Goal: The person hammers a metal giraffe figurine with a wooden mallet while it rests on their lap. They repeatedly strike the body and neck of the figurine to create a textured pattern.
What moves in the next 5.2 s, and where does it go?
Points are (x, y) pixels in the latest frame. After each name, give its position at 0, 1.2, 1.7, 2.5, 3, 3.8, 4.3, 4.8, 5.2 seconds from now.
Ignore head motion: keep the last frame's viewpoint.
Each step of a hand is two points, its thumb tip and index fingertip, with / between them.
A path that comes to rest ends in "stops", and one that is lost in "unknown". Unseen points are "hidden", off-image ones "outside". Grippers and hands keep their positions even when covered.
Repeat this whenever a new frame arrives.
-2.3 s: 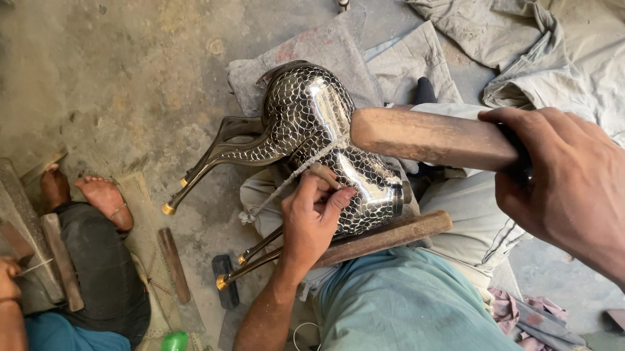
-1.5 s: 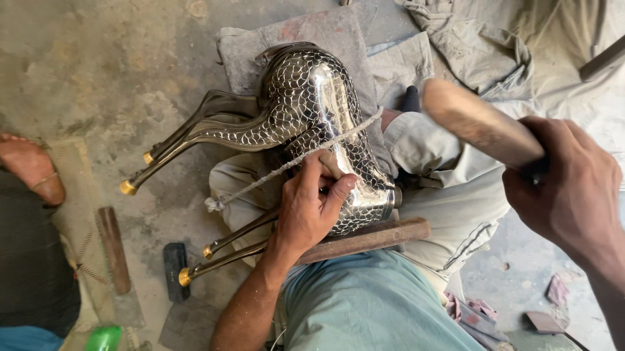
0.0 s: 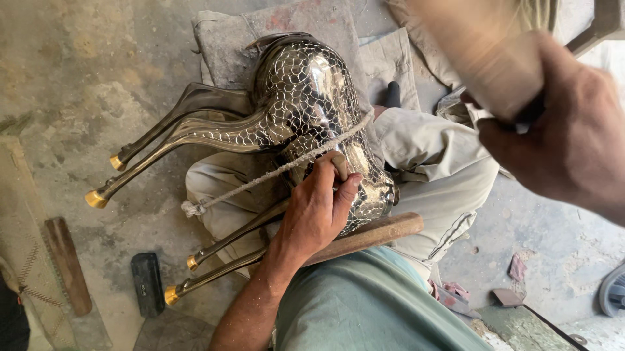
flat wooden mallet: (503, 68) (403, 105) (377, 114) (369, 87) (390, 66) (403, 83) (463, 134) (498, 143) (560, 93)
small chisel punch: (339, 166) (270, 181) (255, 176) (253, 150) (261, 137) (278, 112) (201, 185) (278, 190) (287, 173)
left hand: (357, 180)/(343, 174) (285, 194)/(276, 186) (271, 188)/(260, 185) (267, 164)/(260, 153) (276, 150)/(267, 143) (295, 118)/(282, 116) (238, 188)/(224, 178) (307, 197)/(277, 170) (323, 168)/(291, 170)
right hand: (491, 118)/(499, 63) (403, 132)/(389, 77) (402, 123)/(367, 84) (414, 94)/(367, 50) (404, 73)/(386, 25) (448, 97)/(428, 54) (437, 145)/(454, 137) (465, 159)/(479, 150) (510, 140)/(542, 109)

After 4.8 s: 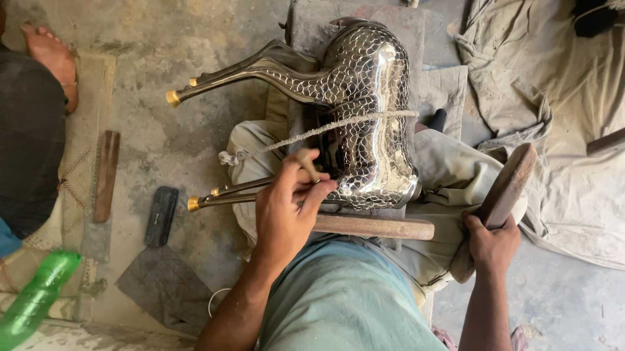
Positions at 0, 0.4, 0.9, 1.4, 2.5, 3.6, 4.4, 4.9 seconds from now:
flat wooden mallet: (498, 205) (547, 170) (407, 112) (442, 127) (431, 158) (543, 197) (492, 208) (474, 244)
small chisel punch: (311, 169) (320, 159) (320, 166) (325, 178) (326, 190) (382, 194) (375, 195) (371, 199)
left hand: (329, 181)/(315, 154) (347, 163)/(324, 160) (345, 169)/(324, 159) (344, 175)/(330, 177) (345, 194)/(334, 189) (371, 220)/(388, 184) (362, 214)/(378, 187) (358, 214)/(371, 191)
right hand: (466, 209)/(481, 207) (500, 195)/(532, 180) (398, 92)/(388, 60) (419, 124)/(414, 103) (428, 143)/(418, 122) (517, 212)/(539, 186) (496, 225)/(500, 198) (491, 260)/(499, 228)

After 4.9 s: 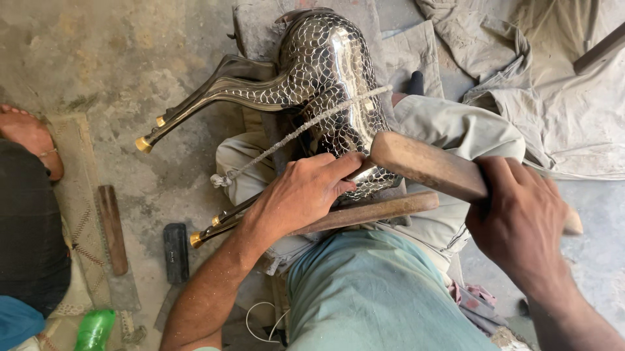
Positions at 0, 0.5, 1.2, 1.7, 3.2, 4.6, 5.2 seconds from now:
flat wooden mallet: (469, 182) (493, 203) (491, 221) (480, 216) (440, 157) (452, 179) (448, 189)
small chisel punch: (362, 168) (382, 191) (374, 188) (347, 170) (337, 172) (349, 175) (348, 180)
left hand: (354, 185)/(360, 160) (363, 205)/(376, 182) (361, 206)/(370, 179) (345, 192)/(350, 162) (338, 193)/(340, 167) (342, 194)/(352, 166) (342, 199)/(351, 171)
right hand: (488, 193)/(487, 161) (486, 209)/(501, 193) (478, 220)/(495, 210) (462, 220)/(481, 205) (456, 167)/(457, 148) (455, 194)/(457, 163) (452, 198)/(460, 177)

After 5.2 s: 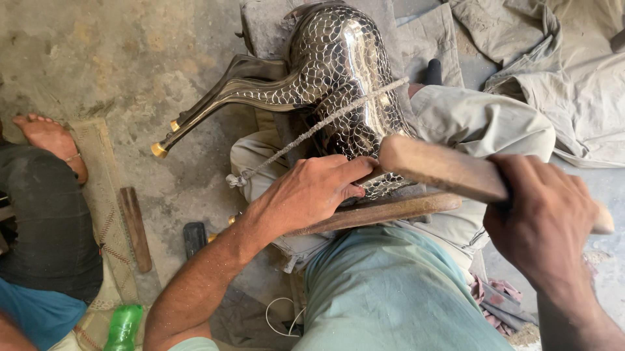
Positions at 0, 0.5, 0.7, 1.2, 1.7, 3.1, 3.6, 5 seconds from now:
flat wooden mallet: (485, 182) (492, 186) (494, 182) (485, 192) (496, 193) (314, 196) (343, 161) (341, 181)
small chisel punch: (371, 175) (379, 175) (380, 174) (382, 175) (376, 163) hidden hidden hidden
left hand: (365, 196)/(374, 164) (364, 197)/(374, 168) (365, 196)/(376, 166) (353, 185)/(378, 166) (361, 179)/(372, 157) (334, 183)/(320, 184) (340, 179)/(334, 185) (344, 183)/(331, 181)
right hand: (490, 192)/(501, 168) (492, 204)/(500, 175) (481, 202)/(501, 175) (482, 212)/(492, 183) (488, 214)/(505, 185) (336, 158)/(269, 129) (330, 152)/(286, 131) (371, 155)/(329, 131)

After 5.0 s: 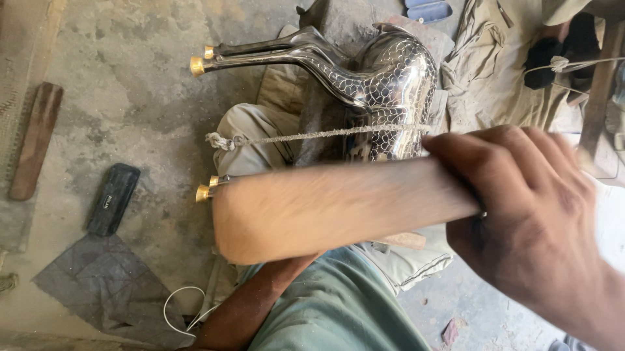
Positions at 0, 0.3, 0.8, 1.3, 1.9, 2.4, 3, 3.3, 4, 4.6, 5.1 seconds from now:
flat wooden mallet: (415, 193) (411, 186) (416, 193) (419, 202) (410, 207) (415, 191) (418, 191) (424, 187) (414, 183) (414, 195) (426, 210)
left hand: (342, 195)/(330, 189) (339, 203)/(335, 205) (335, 205)/(331, 206) (335, 206)/(336, 194) (336, 203)/(324, 201) (331, 207)/(338, 202) (333, 205)/(323, 214) (335, 205)/(327, 195) (334, 209)/(333, 198) (333, 205)/(333, 199) (336, 204)/(331, 204)
right hand: (455, 183)/(434, 147) (445, 190)/(430, 139) (450, 193)/(441, 150) (456, 194)/(438, 154) (450, 190)/(430, 155) (466, 183)/(428, 148) (467, 186)/(433, 155) (469, 193)/(434, 155) (452, 177)/(433, 152) (428, 182)/(408, 139) (468, 205)/(445, 174)

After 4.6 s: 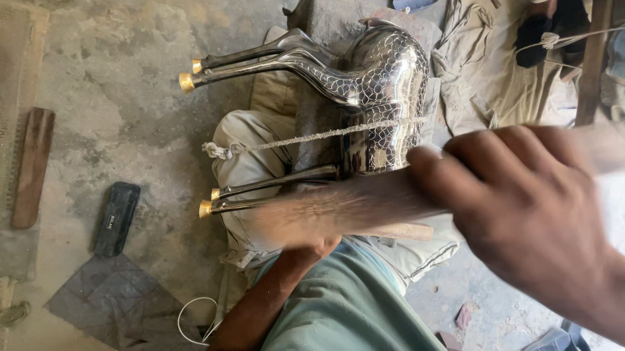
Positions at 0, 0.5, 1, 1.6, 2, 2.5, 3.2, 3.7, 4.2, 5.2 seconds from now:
flat wooden mallet: (415, 192) (429, 205) (424, 215) (445, 173) (385, 178) (400, 187) (390, 176) (396, 171) (399, 180) (420, 154)
left hand: (334, 205)/(334, 199) (338, 203)/(332, 204) (335, 211)/(336, 203) (326, 200)/(316, 191) (322, 204)/(322, 197) (333, 204)/(321, 194) (331, 211)/(329, 199) (335, 199)/(324, 186) (322, 209)/(323, 196) (321, 200)/(309, 189)
right hand: (428, 177)/(404, 135) (471, 197)/(445, 167) (458, 205)/(436, 177) (488, 193)/(472, 139) (416, 179)/(395, 113) (438, 169)/(385, 126) (426, 165)/(393, 132) (419, 164)/(388, 141) (418, 171)/(419, 145) (418, 148)/(390, 126)

